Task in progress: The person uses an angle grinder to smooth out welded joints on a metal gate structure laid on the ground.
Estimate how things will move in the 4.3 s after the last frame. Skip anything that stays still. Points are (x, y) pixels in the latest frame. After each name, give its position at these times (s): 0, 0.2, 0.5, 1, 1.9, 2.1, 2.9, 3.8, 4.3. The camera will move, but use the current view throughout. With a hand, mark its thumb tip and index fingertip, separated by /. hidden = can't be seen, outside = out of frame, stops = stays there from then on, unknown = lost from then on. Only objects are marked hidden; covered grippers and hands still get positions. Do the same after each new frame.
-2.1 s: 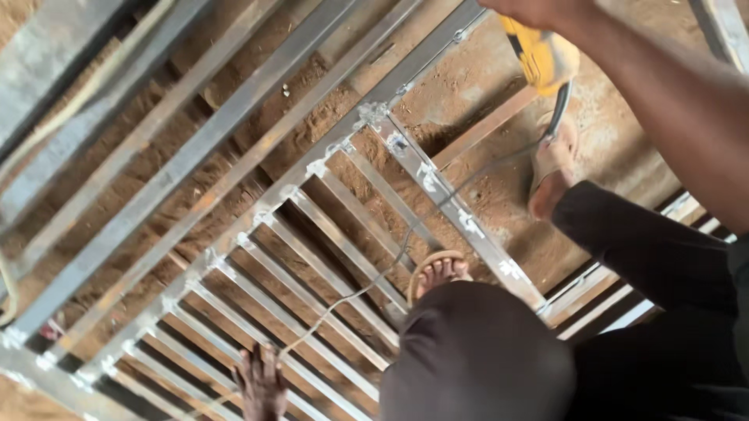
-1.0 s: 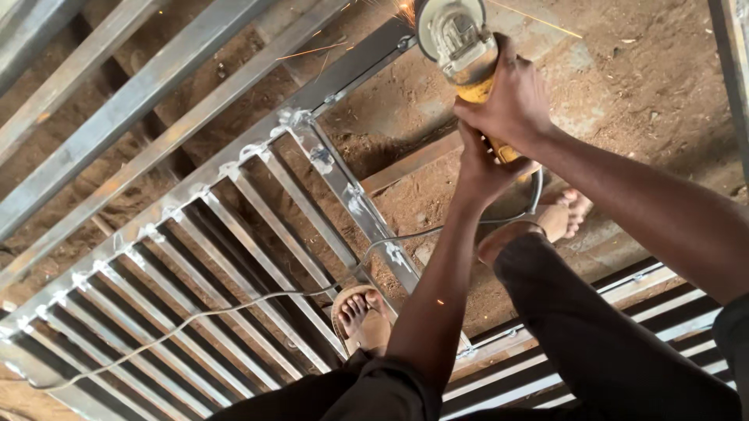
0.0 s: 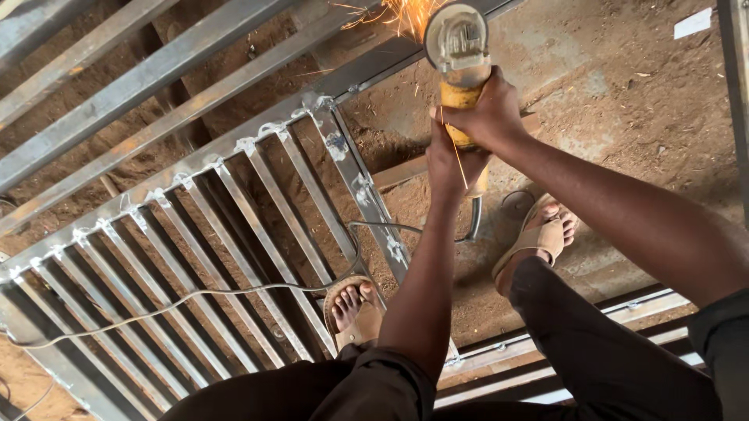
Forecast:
yellow corded angle grinder: (463, 94) (470, 89) (462, 101) (475, 96) (474, 96) (462, 99) (450, 120) (399, 149) (401, 148)
left hand: (496, 138)/(453, 107) (496, 143)/(455, 107) (494, 141)/(455, 111) (497, 146)/(460, 110) (494, 152)/(456, 113) (488, 156)/(454, 119) (480, 173)/(436, 145) (438, 193)/(392, 168) (438, 192)/(392, 167)
right hand: (438, 111)/(477, 76) (442, 106)/(481, 76) (442, 109)/(483, 75) (450, 106)/(484, 77) (448, 107)/(493, 73) (445, 109)/(493, 70) (428, 133)/(449, 105) (388, 163)/(420, 120) (386, 166)/(417, 124)

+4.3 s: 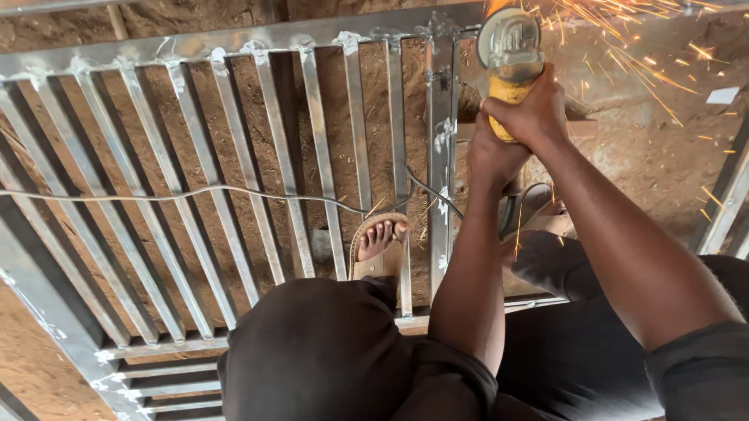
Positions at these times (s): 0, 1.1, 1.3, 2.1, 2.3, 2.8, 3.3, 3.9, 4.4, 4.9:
yellow corded angle grinder: (511, 89) (505, 90) (511, 85) (647, 72) (674, 60) (682, 37) (689, 39) stops
left hand: (542, 140)/(488, 108) (540, 134)/(496, 100) (537, 135)/(494, 102) (653, 129)/(613, 95) (671, 118)/(634, 81) (686, 92)/(653, 52) (681, 100)/(650, 53) (682, 95)/(655, 46) (680, 94)/(652, 50) (677, 101)/(647, 52)
right hand: (487, 103)/(532, 71) (484, 97)/(531, 62) (485, 94)/(526, 63) (620, 73)/(653, 65) (643, 63)/(689, 56) (656, 37)/(718, 26) (663, 33)/(720, 25) (663, 30)/(719, 21) (665, 29)/(727, 19) (660, 35)/(713, 32)

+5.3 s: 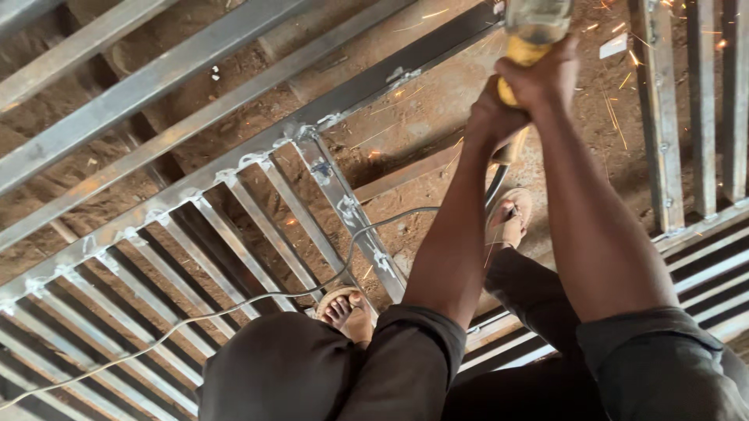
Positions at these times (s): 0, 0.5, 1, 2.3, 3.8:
yellow corded angle grinder: (527, 56) (530, 56) (525, 57) (524, 75) (515, 81)
left hand: (541, 116)/(504, 77) (539, 115)/(505, 80) (551, 109)/(509, 85) stops
right hand: (503, 63)/(555, 36) (502, 63)/(556, 40) (501, 67)/(553, 39) (496, 88)/(545, 52) (488, 93)/(543, 53)

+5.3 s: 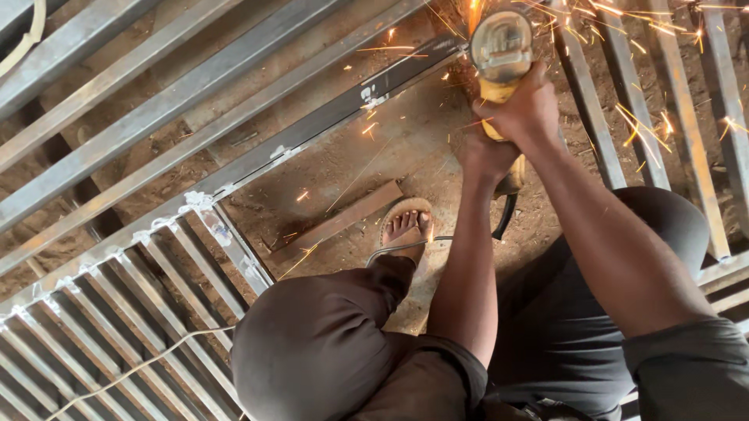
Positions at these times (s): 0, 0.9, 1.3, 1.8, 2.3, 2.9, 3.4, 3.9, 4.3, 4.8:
yellow corded angle grinder: (501, 91) (489, 90) (486, 88) (527, 77) (521, 74) (518, 77) (517, 78) (521, 81) (522, 80) (511, 90)
left hand: (530, 131)/(491, 106) (526, 129)/(489, 104) (531, 125)/(492, 97) (548, 130)/(514, 105) (551, 126)/(505, 99) (551, 125)/(510, 97) (552, 124)/(508, 96) (555, 126)/(513, 97) (556, 125)/(511, 98) (551, 130)/(501, 109)
right hand: (474, 106)/(524, 68) (468, 106)/(522, 60) (469, 101)/(519, 58) (500, 88)/(557, 58) (498, 85)/(549, 56) (497, 87)/(551, 52) (497, 89)/(545, 62) (499, 88)/(543, 63) (498, 88)/(544, 63) (491, 104)/(538, 65)

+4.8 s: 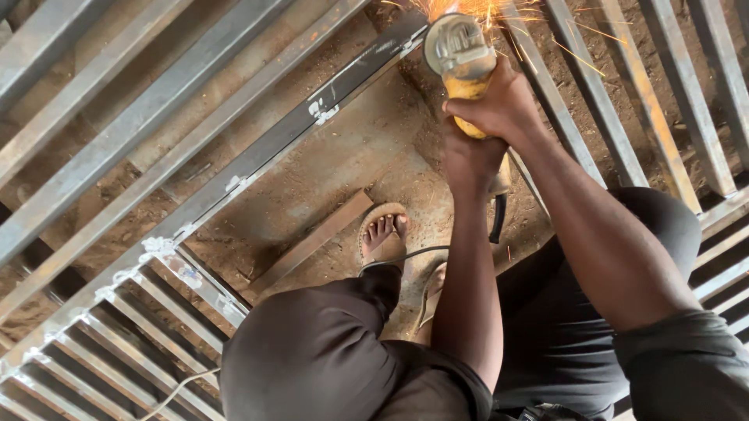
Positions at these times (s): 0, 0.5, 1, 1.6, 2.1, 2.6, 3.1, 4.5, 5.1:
yellow corded angle grinder: (469, 89) (478, 87) (477, 85) (498, 72) (490, 66) (485, 71) (479, 69) (482, 64) (488, 73)
left hand: (512, 126)/(462, 109) (525, 127)/(480, 118) (525, 124)/(471, 118) (545, 124)/(483, 113) (529, 124)/(483, 109) (518, 128)/(480, 104) (514, 122)/(470, 103) (521, 110)/(479, 90) (517, 130)/(493, 106)
right hand: (452, 104)/(494, 60) (457, 99)/(487, 65) (459, 96)/(486, 63) (479, 90)/(490, 74) (466, 82)/(518, 41) (464, 82)/(517, 42) (456, 78)/(499, 47) (459, 74)/(503, 34) (462, 89)/(523, 57)

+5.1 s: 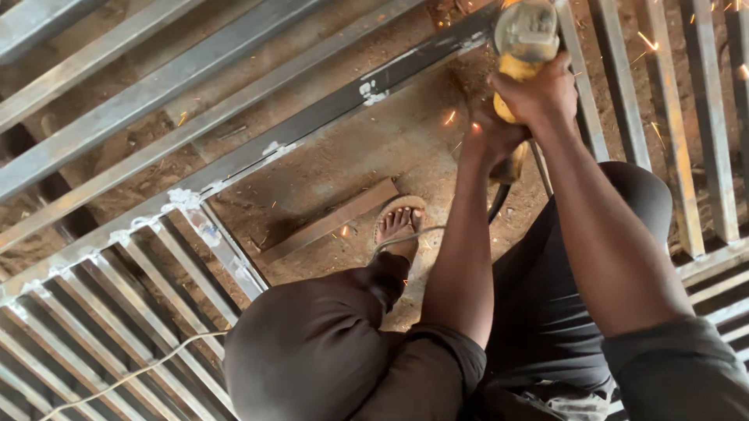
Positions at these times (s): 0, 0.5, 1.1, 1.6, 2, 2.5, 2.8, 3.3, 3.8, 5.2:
yellow corded angle grinder: (521, 72) (514, 83) (522, 85) (508, 87) (518, 92) (513, 90) (512, 91) (516, 93) (523, 95) (515, 77)
left hand: (540, 132)/(520, 107) (542, 145)/(518, 132) (553, 140)/(505, 129) (544, 141)/(518, 128) (542, 147)/(519, 132) (543, 149)/(518, 140) (545, 150)/(517, 145) (546, 150)/(519, 145) (551, 152)/(518, 148) (547, 130)/(513, 117)
right hand: (493, 85)/(556, 63) (489, 100)/(541, 80) (497, 92)/(517, 70) (487, 95)/(526, 67) (490, 96)/(528, 78) (491, 102)/(514, 83) (493, 104)/(516, 83) (494, 103)/(520, 88) (498, 99)/(517, 85) (492, 81)/(545, 53)

